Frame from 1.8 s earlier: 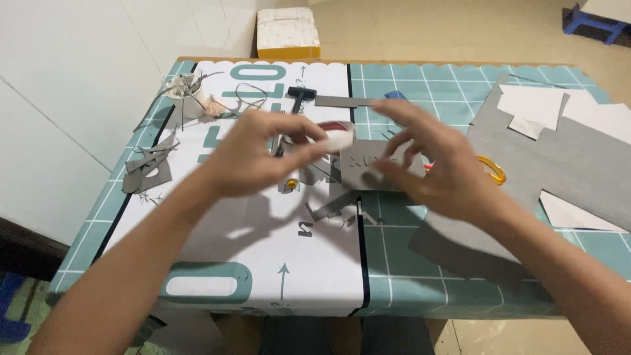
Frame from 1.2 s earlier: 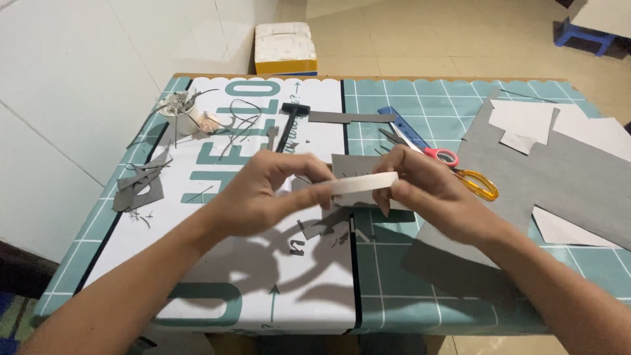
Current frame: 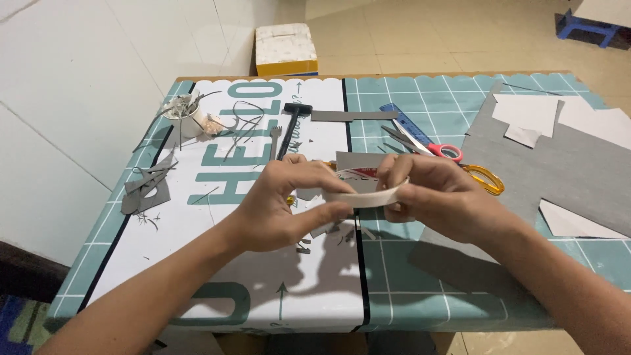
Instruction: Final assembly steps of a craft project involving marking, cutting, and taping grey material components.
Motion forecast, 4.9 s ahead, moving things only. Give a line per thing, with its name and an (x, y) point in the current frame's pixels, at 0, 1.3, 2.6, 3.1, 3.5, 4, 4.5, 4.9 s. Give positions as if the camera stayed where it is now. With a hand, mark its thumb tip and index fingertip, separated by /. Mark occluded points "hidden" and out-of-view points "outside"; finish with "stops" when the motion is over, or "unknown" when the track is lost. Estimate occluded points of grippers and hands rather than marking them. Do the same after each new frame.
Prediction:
white tape roll: (365, 189) (352, 181) (354, 184) (314, 152) (313, 150) (308, 157) (313, 168) (316, 172)
scissors with amber handles: (454, 167) (454, 167) (454, 167) (449, 169) (447, 171) (452, 116) (413, 161) (406, 164)
left hand: (353, 212)/(359, 201) (339, 203)/(342, 190) (337, 219)/(355, 177) (323, 178)/(319, 125) (320, 167)/(319, 113) (322, 173)/(321, 125) (325, 181)/(331, 138) (327, 187)/(332, 144)
right hand: (403, 190)/(400, 203) (381, 192)/(377, 198) (397, 177)/(376, 162) (471, 197)/(454, 167) (456, 200)/(450, 163) (462, 149)/(464, 104) (438, 180)/(408, 145) (427, 178)/(402, 156)

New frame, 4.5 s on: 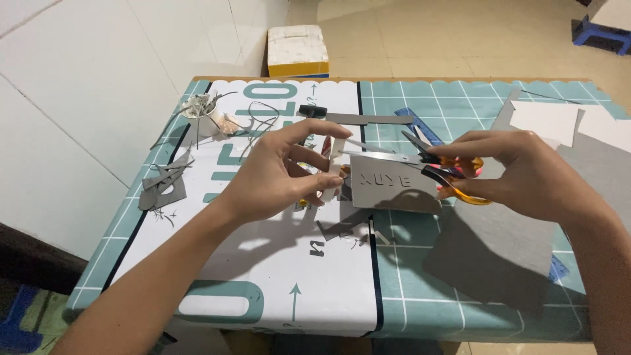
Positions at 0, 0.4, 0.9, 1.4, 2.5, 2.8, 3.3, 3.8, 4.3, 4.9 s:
white tape roll: (331, 170) (334, 174) (336, 176) (336, 175) (327, 170) (302, 179) (263, 192) stops
scissors with amber handles: (430, 166) (422, 168) (422, 169) (419, 171) (433, 134) (437, 133) (435, 139) (420, 142) (399, 159) (378, 171)
small piece of white tape: hidden hidden hidden hidden (308, 101) (298, 103) (283, 106) (298, 114) (314, 123) (320, 124)
left hand: (343, 183)/(350, 140) (344, 189)/(351, 146) (344, 190)/(353, 150) (345, 191)/(352, 148) (313, 161)/(310, 93) (276, 118)/(261, 84) (288, 116)/(280, 110) (309, 129)/(314, 118) (316, 127)/(314, 110) (313, 137)/(297, 115)
right hand: (454, 186)/(425, 149) (444, 183)/(418, 160) (444, 183)/(419, 160) (443, 186)/(417, 159) (441, 162)/(437, 135) (439, 162)/(442, 131) (434, 163)/(438, 135) (421, 167)/(425, 138) (412, 183)/(402, 151) (392, 200)/(383, 161)

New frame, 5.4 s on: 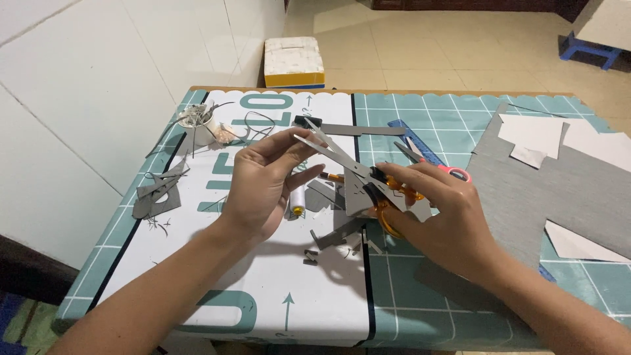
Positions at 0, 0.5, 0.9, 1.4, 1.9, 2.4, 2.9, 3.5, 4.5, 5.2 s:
scissors with amber handles: (371, 178) (373, 184) (372, 186) (371, 187) (365, 189) (365, 191) (366, 190) (368, 191) (390, 168) (382, 179)
small piece of white tape: (315, 139) (315, 132) (317, 140) (316, 139) (319, 143) (320, 144) (322, 144) (322, 144) (321, 154) (323, 158)
left hand: (305, 145)/(313, 137) (306, 144)/(310, 131) (312, 148)/(312, 135) (307, 146)/(308, 135) (311, 149)/(313, 138) (310, 148)/(311, 138) (308, 150)/(308, 137) (308, 149)/(301, 137) (309, 150)/(283, 142) (321, 159)/(317, 155)
right hand: (381, 207)/(380, 167) (378, 216)/(371, 175) (378, 214)/(367, 176) (374, 215)/(364, 178) (369, 220)/(360, 183) (370, 221)/(358, 184) (372, 217)/(361, 180) (378, 213)/(364, 181) (400, 195)/(394, 156) (399, 205)/(386, 170)

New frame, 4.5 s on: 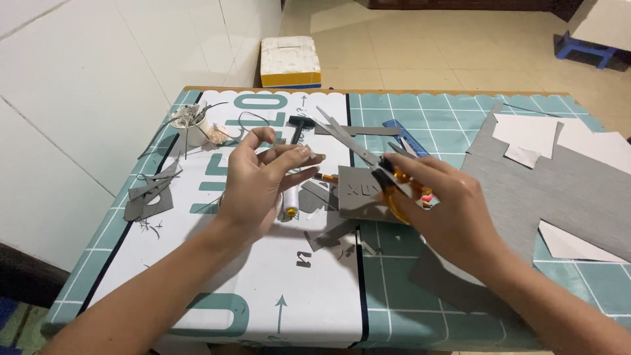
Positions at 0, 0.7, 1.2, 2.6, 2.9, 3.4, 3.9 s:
scissors with amber handles: (383, 169) (375, 180) (453, 180) stops
small piece of white tape: (314, 155) (316, 159) (315, 155) (328, 136) (328, 142) (313, 164) (335, 172)
thin sliver of white tape: hidden (297, 114) (290, 113) (296, 85) (287, 78) (299, 89) (307, 106)
small grey cut-out letter: (352, 188) (352, 188) (352, 188) (337, 191) (338, 192) (343, 194) (343, 189)
left hand: (302, 150)/(275, 142) (313, 160)/(310, 155) (308, 155)/(306, 156) (340, 198)/(295, 98) (337, 197)/(288, 91) (333, 191)/(296, 104) (342, 199)/(302, 119)
right hand: (394, 195)/(388, 156) (393, 205)/(380, 171) (450, 189)/(457, 178) (344, 192)/(335, 190) (346, 191)/(333, 198) (353, 192)/(345, 201) (351, 198)/(343, 191)

